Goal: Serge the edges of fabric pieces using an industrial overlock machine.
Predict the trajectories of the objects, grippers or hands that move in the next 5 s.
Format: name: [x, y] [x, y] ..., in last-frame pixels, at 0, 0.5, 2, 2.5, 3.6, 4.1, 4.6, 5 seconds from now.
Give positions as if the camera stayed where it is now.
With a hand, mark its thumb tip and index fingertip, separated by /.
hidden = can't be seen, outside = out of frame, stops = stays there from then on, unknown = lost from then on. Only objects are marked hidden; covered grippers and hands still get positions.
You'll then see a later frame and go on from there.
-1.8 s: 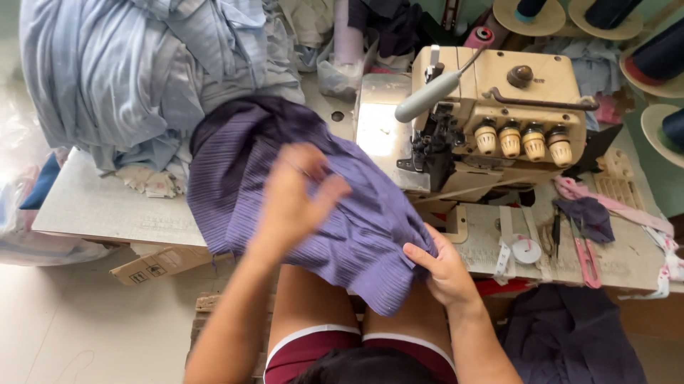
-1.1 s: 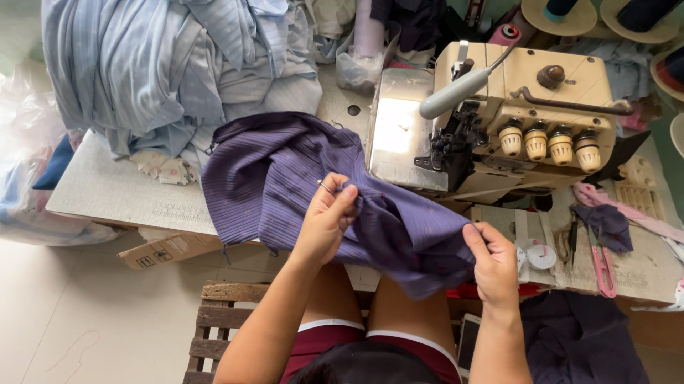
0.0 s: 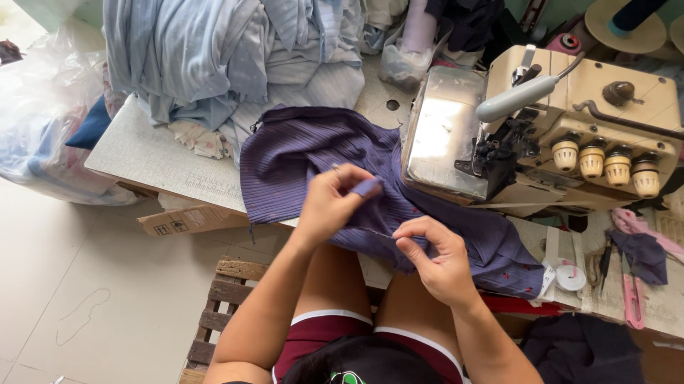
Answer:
purple ribbed garment: [363, 192] [367, 193] [365, 224] [406, 220] [415, 214] [405, 245] [420, 273] [421, 264]
left hand: [380, 187]/[380, 181] [396, 219]/[403, 211] outside [603, 22]/[590, 35] [359, 40]/[365, 46] [455, 143]/[443, 137] [460, 201]/[473, 182] [466, 198]/[461, 172]
right hand: [396, 240]/[395, 238] [405, 221]/[415, 215] [406, 313]/[399, 305] [403, 226]/[413, 209] [450, 240]/[458, 261] [411, 281]/[416, 278] [426, 331]/[432, 331] [424, 317]/[426, 315]

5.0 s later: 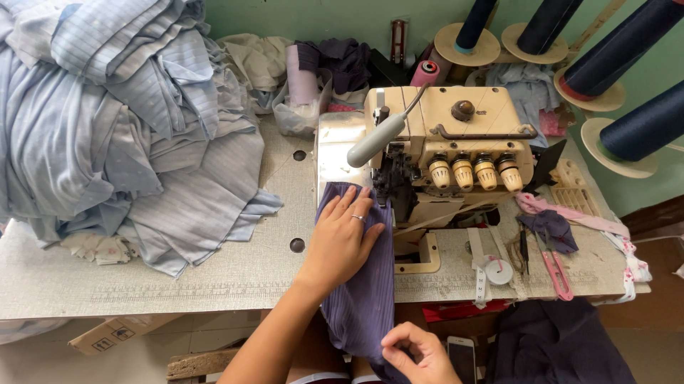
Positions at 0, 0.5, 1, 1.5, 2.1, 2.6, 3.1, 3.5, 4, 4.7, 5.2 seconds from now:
purple ribbed garment: [363, 299] [352, 258] [348, 242] [351, 238] [346, 246] [350, 258] [343, 265] [339, 281] [340, 253] [312, 228] [330, 221]
left hand: [380, 226]/[371, 203] [367, 195]/[355, 165] [359, 153]/[354, 135] [310, 311]/[305, 306] [297, 304]/[316, 291] [318, 325]/[332, 306] [276, 317]/[322, 304] [278, 308]/[274, 299] [269, 275]/[283, 253] [263, 176]/[266, 149] [280, 297]/[297, 252]
right hand: [384, 348]/[386, 346] [381, 312]/[381, 311] [387, 252]/[382, 249] [368, 335]/[390, 309] [382, 327]/[386, 328] [403, 358]/[406, 375] [389, 374]/[385, 337] [387, 373]/[383, 366] [387, 342]/[389, 342] [371, 256]/[379, 250] [365, 297]/[379, 282]

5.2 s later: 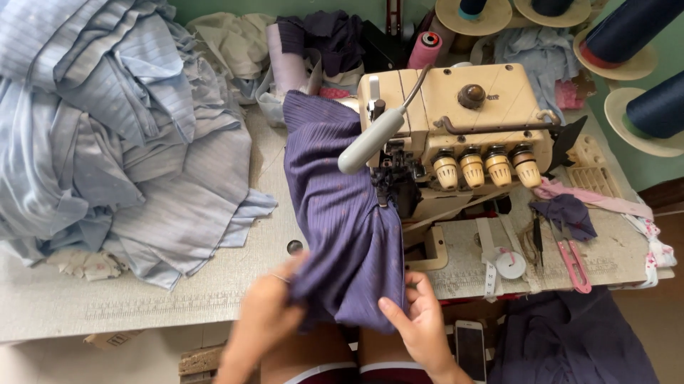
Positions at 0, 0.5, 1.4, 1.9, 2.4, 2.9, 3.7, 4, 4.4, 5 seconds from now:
purple ribbed garment: [342, 219] [339, 215] [341, 225] [343, 224] [341, 239] [343, 233] [349, 241] [337, 234] [333, 220] [351, 198]
left hand: [294, 303]/[308, 254] [342, 283]/[336, 287] [284, 303]/[280, 308] [302, 289]/[354, 287] [260, 263]/[294, 242] [258, 262]/[254, 267] [310, 294]/[308, 258] [297, 274]/[290, 236] [301, 213]/[291, 179] [343, 307]/[323, 306]
right hand: [384, 300]/[397, 283] [395, 326]/[394, 324] [391, 274]/[394, 266] [375, 293]/[381, 297] [444, 317]/[439, 331] [434, 326]/[436, 341] [426, 328]/[410, 304] [394, 324]/[399, 337] [388, 264]/[386, 275] [389, 305]/[410, 276]

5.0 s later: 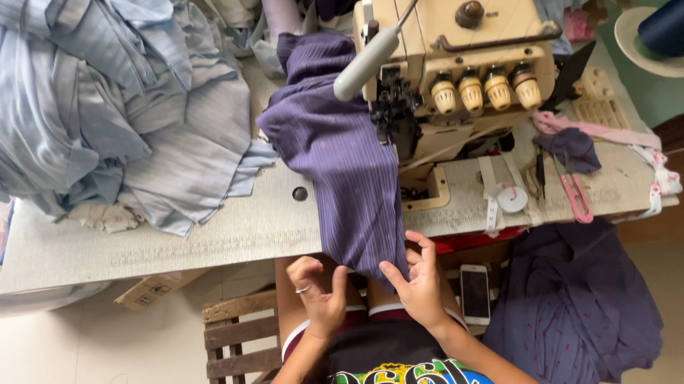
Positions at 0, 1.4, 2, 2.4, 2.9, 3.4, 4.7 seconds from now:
purple ribbed garment: [342, 160] [332, 158] [333, 163] [332, 163] [331, 139] [323, 94] [293, 137]
left hand: [339, 268]/[319, 268] [380, 304]/[384, 305] [350, 269]/[359, 236] [333, 266]/[331, 236] [325, 209]/[315, 174] [325, 112]/[314, 69] [379, 230]/[382, 230]
right hand: [385, 265]/[405, 235] [393, 298]/[376, 289] [395, 316]/[397, 311] [389, 317]/[384, 308] [383, 269]/[381, 255] [378, 178]/[377, 159] [425, 144]/[432, 137]

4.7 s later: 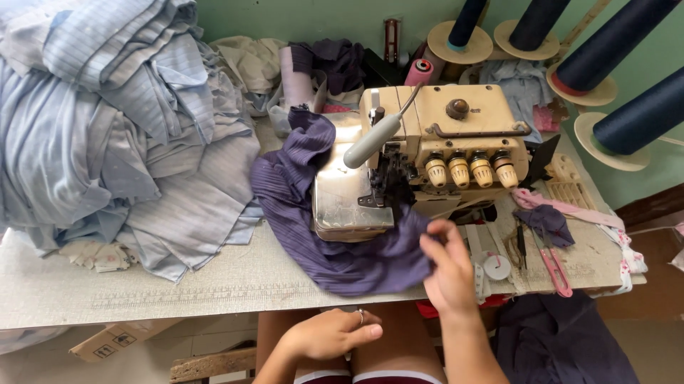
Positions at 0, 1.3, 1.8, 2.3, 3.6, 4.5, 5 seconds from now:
purple ribbed garment: [305, 235] hidden [220, 375] hidden outside stops
stack of purple patterned fabric: [556, 341] outside outside outside outside outside outside
left hand: [378, 326]/[379, 321] outside outside/[192, 383] [272, 365]/[265, 353] outside outside outside
right hand: [427, 243]/[434, 237] [542, 374]/[546, 368] [519, 372]/[526, 372] outside outside [561, 354]/[584, 358] [570, 329]/[568, 321]

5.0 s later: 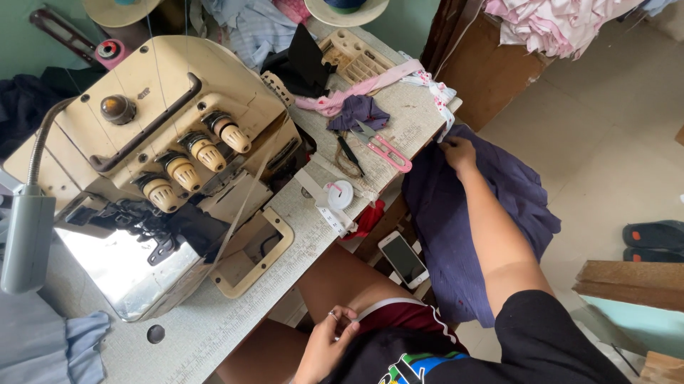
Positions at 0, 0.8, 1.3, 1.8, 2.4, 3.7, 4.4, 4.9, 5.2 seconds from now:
stack of purple patterned fabric: [476, 213] [485, 220] [469, 232] outside [437, 225] [376, 254] stops
purple patterned fabric piece: hidden hidden hidden hidden [456, 221] [450, 221] [467, 221] [476, 322] [407, 337]
left hand: [357, 322]/[355, 323] [381, 294]/[382, 289] [422, 252]/[411, 203] [461, 218]/[482, 189] [381, 256]/[385, 250] [379, 241]/[382, 240] [365, 246]/[365, 243] [463, 344]/[456, 331] [320, 368]/[333, 347]
right hand: [442, 144]/[439, 139] [414, 235]/[444, 203] [491, 234]/[501, 211] unknown

